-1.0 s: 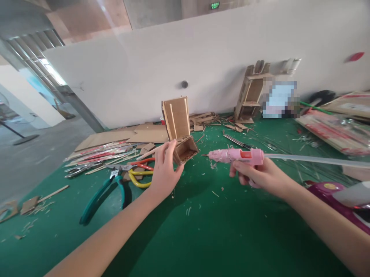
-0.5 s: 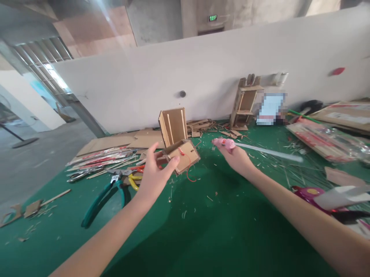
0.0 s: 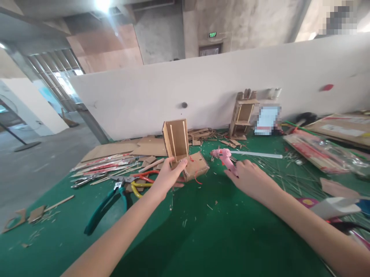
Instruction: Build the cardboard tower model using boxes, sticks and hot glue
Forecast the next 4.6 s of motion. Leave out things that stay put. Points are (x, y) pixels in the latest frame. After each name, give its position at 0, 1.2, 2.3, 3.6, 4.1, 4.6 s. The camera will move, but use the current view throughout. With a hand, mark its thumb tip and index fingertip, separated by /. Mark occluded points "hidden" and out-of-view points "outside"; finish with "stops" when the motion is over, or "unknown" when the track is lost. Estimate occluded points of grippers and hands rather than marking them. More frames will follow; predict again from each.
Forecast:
small cardboard box: (195, 166) (189, 171) (194, 166) hidden hidden (190, 186)
thin red string: (197, 180) (186, 162) (191, 163) hidden hidden (188, 165)
left hand: (188, 159)/(178, 158) (221, 226)/(223, 213) (176, 177)/(174, 171) (184, 231)/(188, 217) unknown
right hand: (229, 170)/(237, 175) (227, 226)/(219, 189) (196, 181)/(201, 155) unknown

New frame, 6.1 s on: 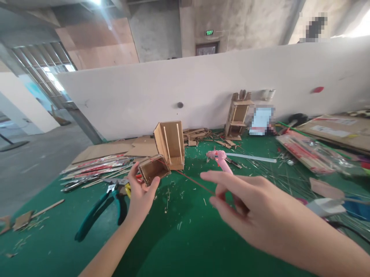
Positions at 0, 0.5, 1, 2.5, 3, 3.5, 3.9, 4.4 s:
small cardboard box: (154, 169) (157, 172) (159, 173) (172, 181) (173, 182) (172, 176) (171, 180) (172, 181)
thin red string: (194, 182) (194, 193) (195, 204) (205, 180) (205, 180) (174, 176) (188, 184) (185, 176)
left hand: (157, 176)/(137, 161) (161, 180)/(142, 165) (165, 183)/(145, 166) (175, 194)/(161, 173) stops

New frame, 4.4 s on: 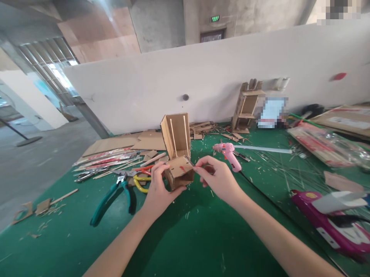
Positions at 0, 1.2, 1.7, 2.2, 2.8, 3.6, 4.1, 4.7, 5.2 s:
small cardboard box: (180, 172) (192, 186) (191, 186) (193, 187) (193, 188) (187, 183) stops
thin red string: (194, 168) (198, 172) (197, 171) (196, 170) (195, 171) (225, 175) stops
left hand: (182, 185)/(168, 166) (186, 200)/(191, 187) (190, 203)/(194, 189) (185, 190)/(191, 183) (183, 188)/(191, 183) (179, 179)/(179, 175) (176, 177)/(176, 179) (178, 183)/(179, 176) (175, 180)/(176, 182)
right hand: (196, 167)/(197, 170) (200, 166)/(200, 168) (199, 165)/(200, 168) (197, 167)/(198, 170) (196, 167)/(198, 170) (186, 183)/(187, 169) (184, 189)/(183, 172) (184, 189)/(182, 172) (183, 191)/(181, 175)

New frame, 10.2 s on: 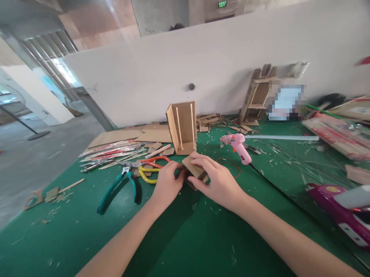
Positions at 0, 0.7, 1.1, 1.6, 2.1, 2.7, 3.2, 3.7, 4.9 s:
small cardboard box: (194, 169) (196, 170) (196, 170) (199, 166) (199, 165) (197, 168) (197, 167) (197, 168) (205, 154)
thin red string: (232, 165) (237, 166) (236, 167) (237, 167) (237, 168) (238, 168) (239, 169) (240, 169) hidden
left hand: (184, 171)/(186, 171) (183, 165)/(184, 163) (182, 165)/(183, 163) (183, 166)/(179, 171) (178, 162)/(179, 164) (171, 158)/(176, 156) (178, 162)/(175, 168) (167, 156)/(172, 150) (164, 156)/(168, 151)
right hand: (193, 178)/(191, 165) (197, 170)/(196, 157) (196, 169)/(196, 157) (201, 162)/(202, 155) (201, 163)/(201, 154) (206, 156)/(202, 155) (211, 151)/(206, 158) (208, 152)/(204, 159) (216, 151)/(216, 146)

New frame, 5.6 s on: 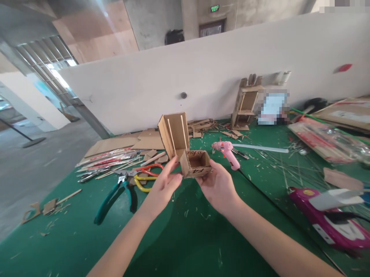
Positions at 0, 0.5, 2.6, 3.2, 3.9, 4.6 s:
small cardboard box: (195, 163) (198, 161) (195, 161) (192, 162) (213, 122) (190, 106)
left hand: (181, 175)/(178, 155) (187, 171)/(188, 150) unknown
right hand: (210, 160)/(203, 157) (204, 165)/(199, 154) (201, 159)/(199, 156) (199, 161)/(197, 157) (228, 118)/(212, 122) (198, 102)/(196, 95)

